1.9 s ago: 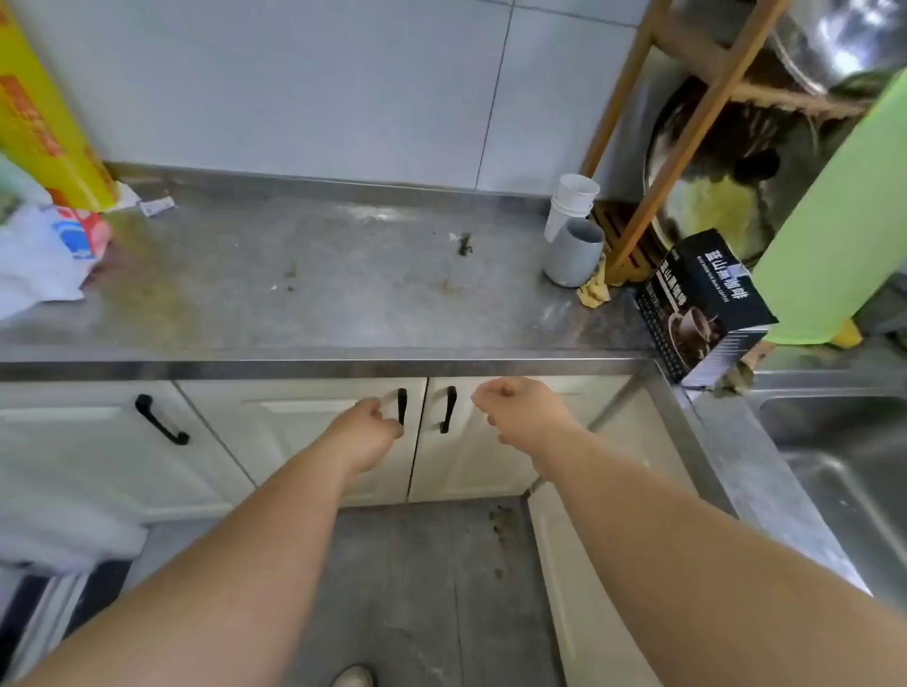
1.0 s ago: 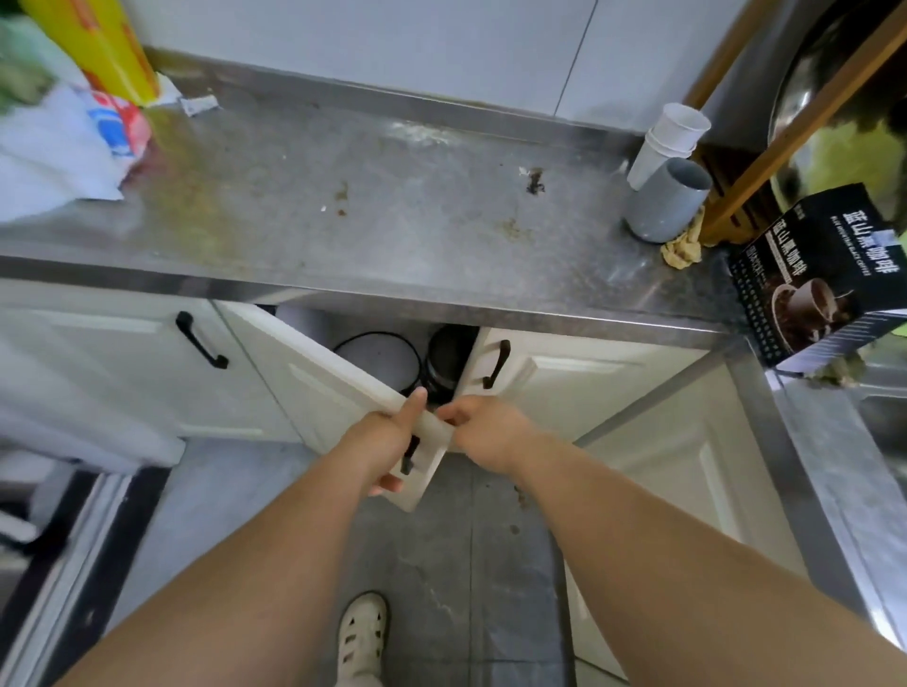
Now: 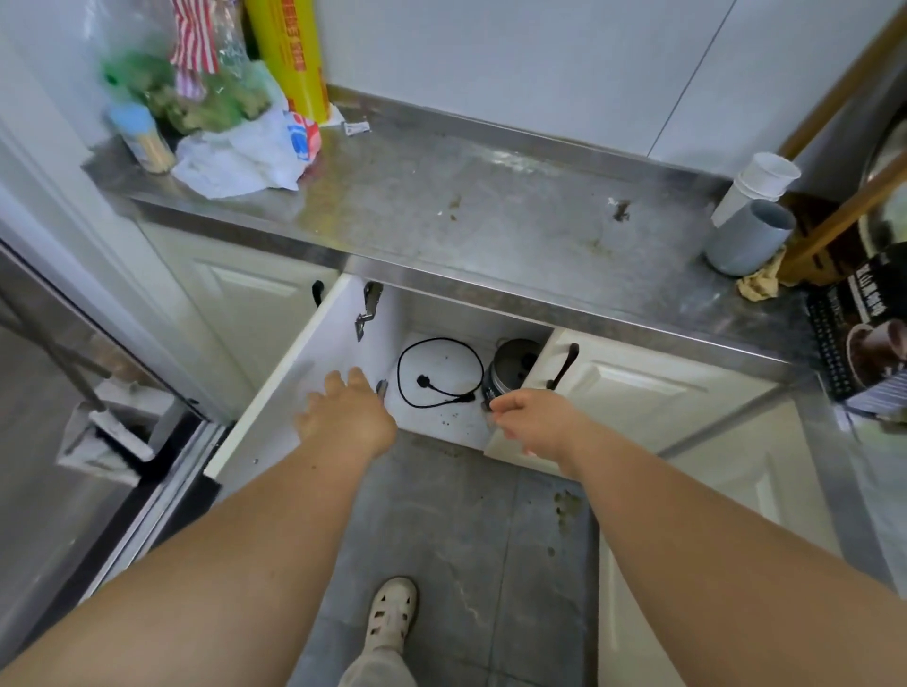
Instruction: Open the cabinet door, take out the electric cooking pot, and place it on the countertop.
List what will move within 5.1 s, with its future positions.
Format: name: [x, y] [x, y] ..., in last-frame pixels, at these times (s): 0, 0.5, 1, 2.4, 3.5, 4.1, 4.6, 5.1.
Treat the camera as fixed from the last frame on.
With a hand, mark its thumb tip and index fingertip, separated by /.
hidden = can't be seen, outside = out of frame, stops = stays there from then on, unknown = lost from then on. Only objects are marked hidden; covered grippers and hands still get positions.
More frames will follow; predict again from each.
white cabinet door with black handle: [291, 390] [229, 417] stops
white cabinet door with black handle: [631, 399] [619, 368] [636, 401] [811, 581] [681, 528] stops
dark green electric cooking pot: [507, 382] [507, 382] [507, 382] [507, 382] [507, 382] [507, 382] [515, 396] [514, 402]
left hand: [375, 418]/[349, 371] [563, 354]/[547, 326] [554, 401]/[560, 390] [610, 550]/[623, 505] [476, 428]/[476, 428] [466, 421]/[463, 401] [455, 407]/[457, 395] [454, 390]/[452, 390]
right hand: [502, 414]/[487, 401] [598, 379]/[593, 368] [622, 406]/[622, 405] [738, 592]/[747, 563] [553, 449]/[551, 453] [535, 417]/[561, 408] [535, 416]/[538, 409] [521, 426]/[523, 423]

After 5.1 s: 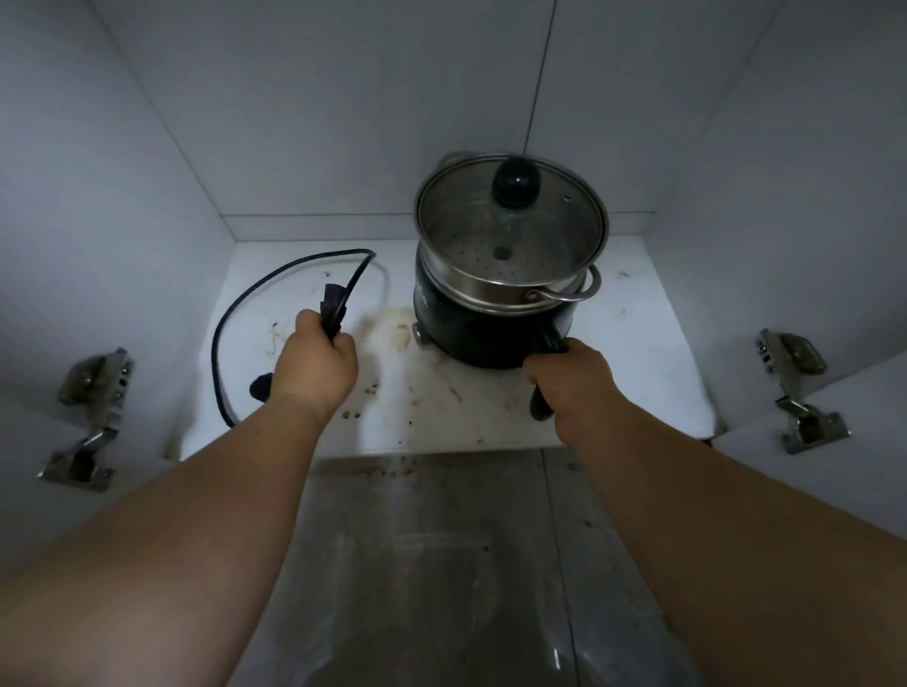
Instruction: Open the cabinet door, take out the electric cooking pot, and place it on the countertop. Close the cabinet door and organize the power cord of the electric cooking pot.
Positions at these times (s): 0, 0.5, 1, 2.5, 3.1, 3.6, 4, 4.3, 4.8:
dark green electric cooking pot: [496, 319] [541, 351] hidden hidden hidden hidden hidden hidden hidden
black power cord: [291, 326] [338, 344] hidden hidden hidden hidden hidden hidden hidden
glass lid with dark knob: [512, 218] [564, 189] hidden hidden hidden hidden hidden hidden hidden
steel steamer basket: [506, 266] [560, 254] hidden hidden hidden hidden hidden hidden hidden
left hand: [334, 328]/[331, 331] [332, 302]/[328, 308] unknown
right hand: [530, 367]/[535, 358] [607, 424]/[609, 413] unknown

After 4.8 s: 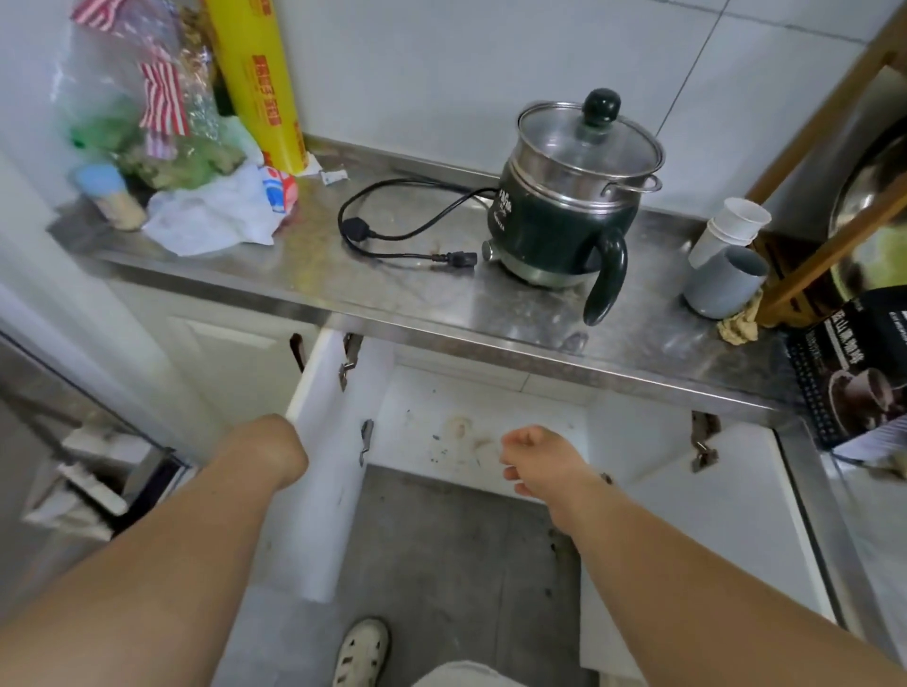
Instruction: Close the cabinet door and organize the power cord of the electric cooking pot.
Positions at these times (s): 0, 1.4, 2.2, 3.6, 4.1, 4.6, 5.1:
white cabinet door with black handle: [305, 475] [411, 402] [421, 407] stops
white cabinet door with black handle: [716, 531] [690, 567] [604, 462] [565, 455] [565, 455] [565, 455] hidden
left hand: [282, 454]/[272, 444] [570, 476]/[556, 459] [490, 427]/[483, 416] [478, 278]/[479, 265] [407, 202]/[421, 201] [360, 213]/[355, 212] [368, 207]/[373, 204]
right hand: [503, 447]/[495, 445] [767, 576]/[789, 572] [600, 466]/[589, 461] [637, 272]/[622, 271] [533, 194]/[515, 191] [420, 212]/[413, 218] [433, 275]/[427, 266]

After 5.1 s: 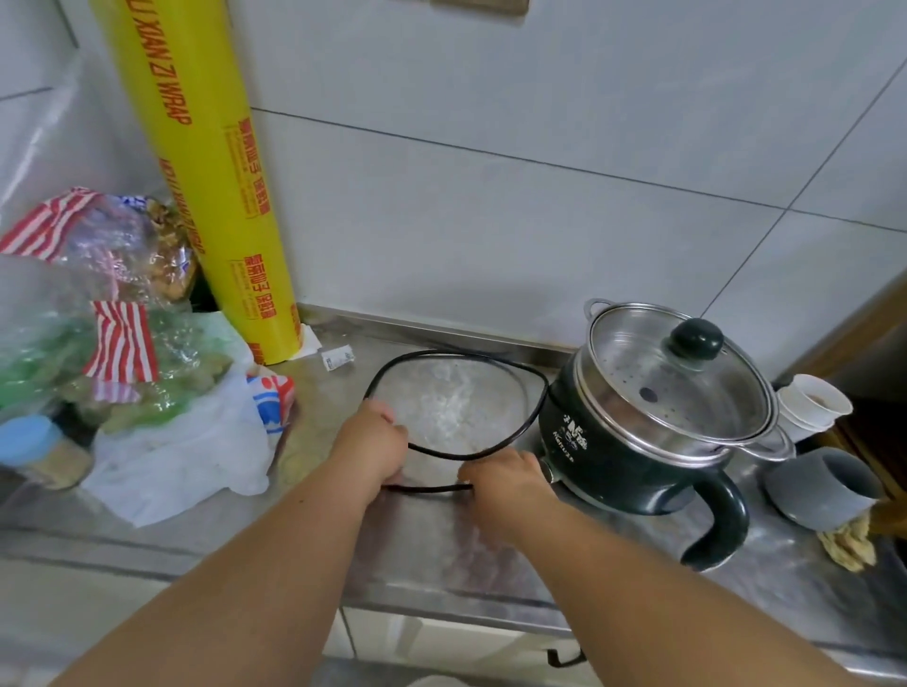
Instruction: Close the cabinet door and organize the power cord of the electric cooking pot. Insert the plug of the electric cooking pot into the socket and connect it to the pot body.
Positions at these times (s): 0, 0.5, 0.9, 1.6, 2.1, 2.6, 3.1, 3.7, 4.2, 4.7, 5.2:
black power cord: [453, 421] [432, 322] [457, 298] [492, 276] [446, 279] [477, 362] [505, 323] [490, 280] [473, 282] [482, 273] [465, 265]
left hand: [392, 426]/[396, 417] [301, 215]/[286, 171] [357, 37]/outside outside outside outside outside outside outside/[450, 5] outside/[419, 6] outside/[418, 17]
right hand: [479, 508]/[467, 488] [481, 363]/[465, 353] [562, 200]/[543, 168] [533, 19]/[566, 2] [553, 58]/[537, 56] [586, 75]/[561, 97] [612, 75]/[598, 88] [556, 38]/[530, 31] [509, 35]/outside [533, 42]/[512, 47] [529, 66]/[503, 73]

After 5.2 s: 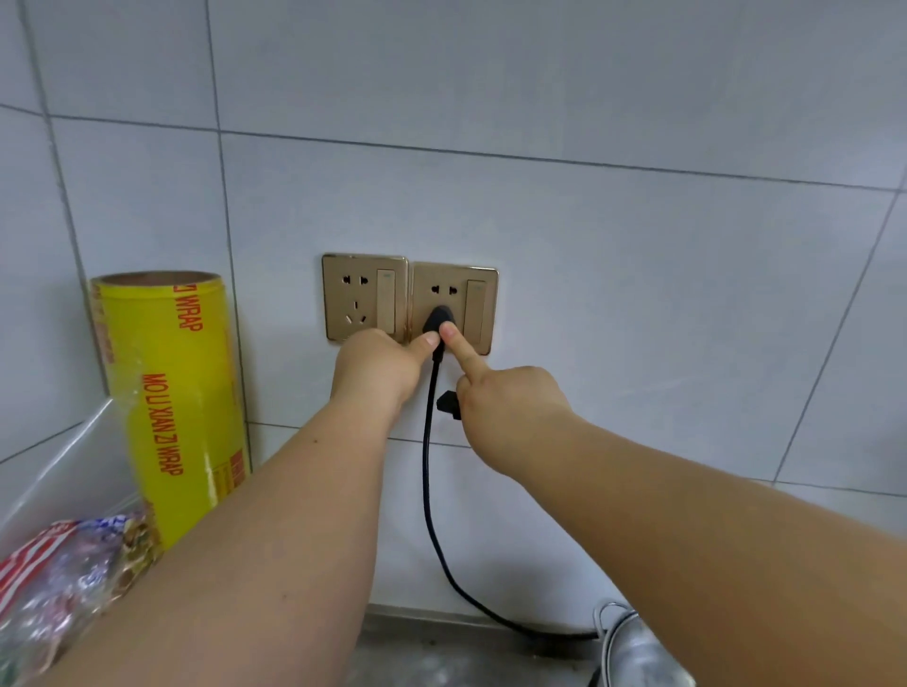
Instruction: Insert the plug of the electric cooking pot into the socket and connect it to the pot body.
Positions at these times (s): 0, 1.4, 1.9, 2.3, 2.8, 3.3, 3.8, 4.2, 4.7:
black power cord: [453, 581] outside hidden hidden outside outside outside outside outside
glass lid with dark knob: [652, 663] [652, 663] [652, 663] [652, 663] [680, 682] [630, 651] [619, 649] [626, 654] [640, 668]
left hand: [433, 328]/[400, 352] outside outside outside outside outside outside outside outside
right hand: [496, 404]/[474, 399] outside outside outside outside outside outside outside outside

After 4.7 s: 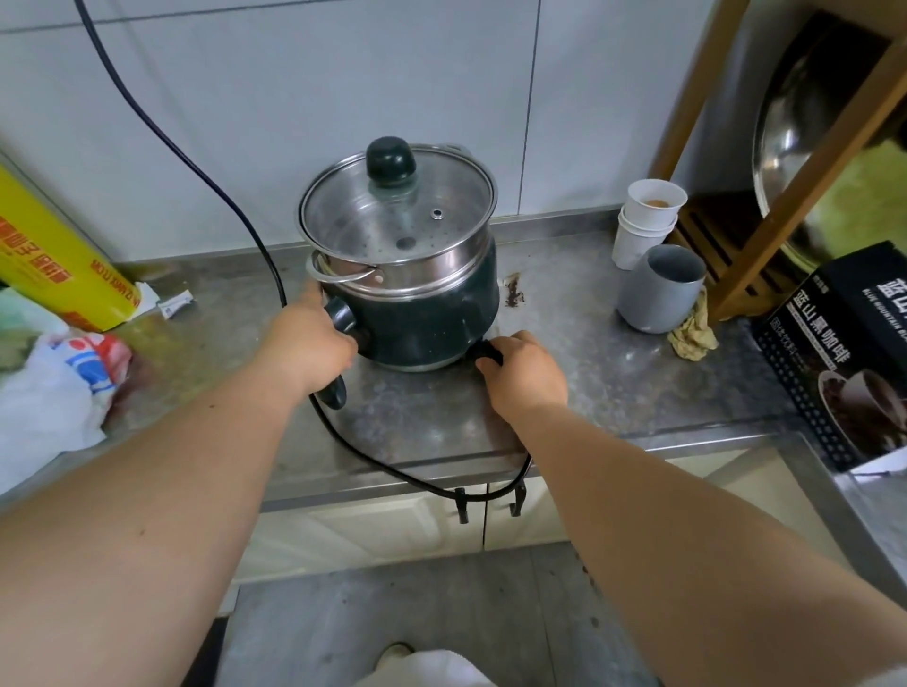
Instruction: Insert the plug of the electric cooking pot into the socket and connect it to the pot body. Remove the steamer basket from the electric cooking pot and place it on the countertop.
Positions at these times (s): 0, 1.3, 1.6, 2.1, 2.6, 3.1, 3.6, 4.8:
black power cord: [317, 408] [294, 369] [276, 308] stops
glass lid with dark knob: [397, 201] [394, 202] [394, 202] [401, 204] [327, 123] [199, 179] [282, 192] [399, 240]
steel steamer basket: [404, 255] [380, 241] [380, 241] [380, 241] [380, 241] [377, 213] [516, 93] [619, 201]
left hand: [345, 354]/[330, 293] [351, 342]/[323, 278] [292, 265]/[314, 271] [418, 155]/[423, 107] [305, 59]/[307, 22] [158, 118]/[160, 84] [245, 131]/[254, 89] [416, 204]/[415, 176]
right hand: [484, 349]/[487, 345] [470, 365]/[494, 336] [508, 256]/[510, 238] [485, 206]/[479, 194] [384, 254]/[374, 290] [330, 272]/[332, 266] [504, 182]/[479, 167] [659, 274]/[646, 271]

